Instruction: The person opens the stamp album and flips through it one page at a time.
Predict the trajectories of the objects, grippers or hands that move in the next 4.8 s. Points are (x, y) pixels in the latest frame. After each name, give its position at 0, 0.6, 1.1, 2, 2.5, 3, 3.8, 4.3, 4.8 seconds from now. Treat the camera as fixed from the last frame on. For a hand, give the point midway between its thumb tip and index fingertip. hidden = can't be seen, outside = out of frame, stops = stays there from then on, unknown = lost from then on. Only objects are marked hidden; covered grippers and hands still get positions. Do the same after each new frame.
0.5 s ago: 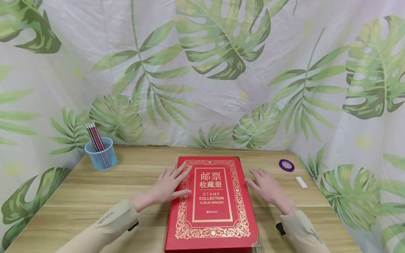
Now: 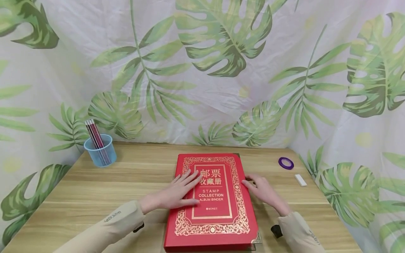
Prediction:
red stamp album binder: (209, 199) (208, 194) (197, 192) (184, 195) (179, 196) (171, 200) (170, 200) (171, 202) (173, 204)
left hand: (194, 187) (187, 183) (178, 165) (178, 133) (164, 132) (127, 134) (103, 143) (94, 148) (90, 158)
right hand: (233, 178) (229, 162) (206, 157) (171, 155) (169, 160) (197, 164) (215, 175) (219, 179) (222, 180)

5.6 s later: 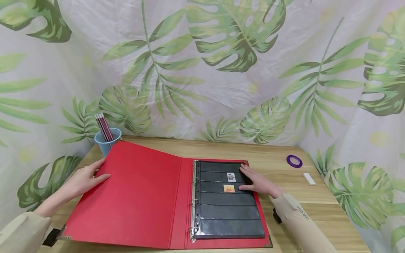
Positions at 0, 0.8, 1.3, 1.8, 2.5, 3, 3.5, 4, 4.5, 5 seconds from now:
black album page with white and orange stamps: (228, 198) (228, 198) (228, 198) (228, 198) (227, 191) (226, 192) (226, 191) (227, 190) (227, 184) (218, 178)
left hand: (103, 166) (119, 177) (159, 187) unknown

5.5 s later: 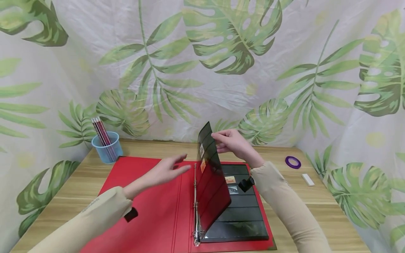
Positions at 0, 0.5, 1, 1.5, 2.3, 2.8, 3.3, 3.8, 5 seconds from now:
black album page with white and orange stamps: (211, 183) (209, 185) (186, 184) (167, 189) (159, 197) (161, 200) stops
black album page with orange and teal stamps: (234, 207) (234, 207) (234, 207) (234, 207) (234, 207) (234, 207) (234, 207) (231, 200) (230, 198)
left hand: (181, 160) (196, 146) (183, 147) (153, 151) (133, 174) (138, 180) (153, 189) unknown
right hand: (205, 138) (195, 137) (189, 147) (211, 164) (233, 174) (234, 176) unknown

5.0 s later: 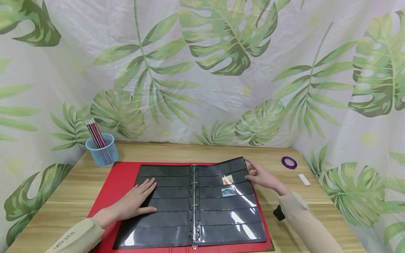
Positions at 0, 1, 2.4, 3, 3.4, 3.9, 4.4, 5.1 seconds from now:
black album page with orange and teal stamps: (228, 200) (224, 188) (208, 185) (192, 183) (170, 187) (158, 195) (157, 201) (158, 205)
right hand: (236, 166) (227, 144) (196, 135) (186, 147) (190, 155) (213, 169) (226, 176) (230, 177)

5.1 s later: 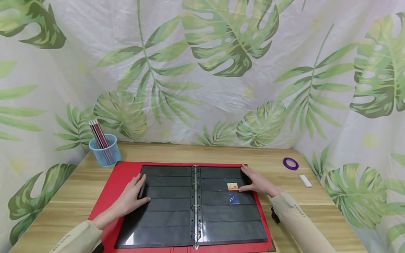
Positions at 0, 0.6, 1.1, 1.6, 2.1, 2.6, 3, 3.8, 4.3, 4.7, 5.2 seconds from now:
black album page with orange and dark blue stamps: (230, 203) (230, 203) (230, 203) (230, 203) (229, 203) (229, 203) (229, 203) (231, 198) (229, 191) (225, 188) (216, 185)
left hand: (142, 187) (149, 193) (150, 194) (149, 194) (149, 194) (149, 194) (149, 194) (149, 194) (149, 194) (149, 194) (173, 174)
right hand: (232, 177) (232, 178) (231, 178) (231, 178) (231, 178) (230, 180) (232, 178) (238, 162) (235, 148) (224, 138) (208, 134)

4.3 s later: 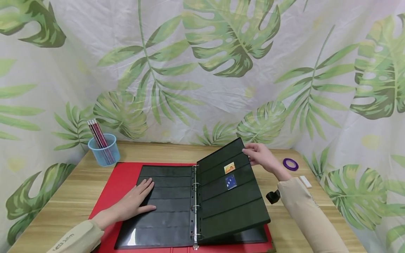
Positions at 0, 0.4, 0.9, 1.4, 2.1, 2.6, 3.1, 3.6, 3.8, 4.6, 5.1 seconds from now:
black album page with orange and dark blue stamps: (230, 192) (225, 188) (216, 185) (210, 186) (185, 188) (163, 193) (157, 200) (159, 203) stops
black album page with light blue and orange stamps: (246, 236) (246, 236) (246, 236) (246, 236) (246, 236) (246, 236) (246, 236) (246, 236) (246, 236) (246, 236) (231, 204)
left hand: (149, 194) (149, 194) (173, 174) (196, 149) (177, 146) (152, 154) (134, 172) (135, 182) (138, 184) unknown
right hand: (235, 148) (224, 139) (209, 134) (197, 134) (178, 156) (176, 166) (207, 173) (226, 176) (229, 177) stops

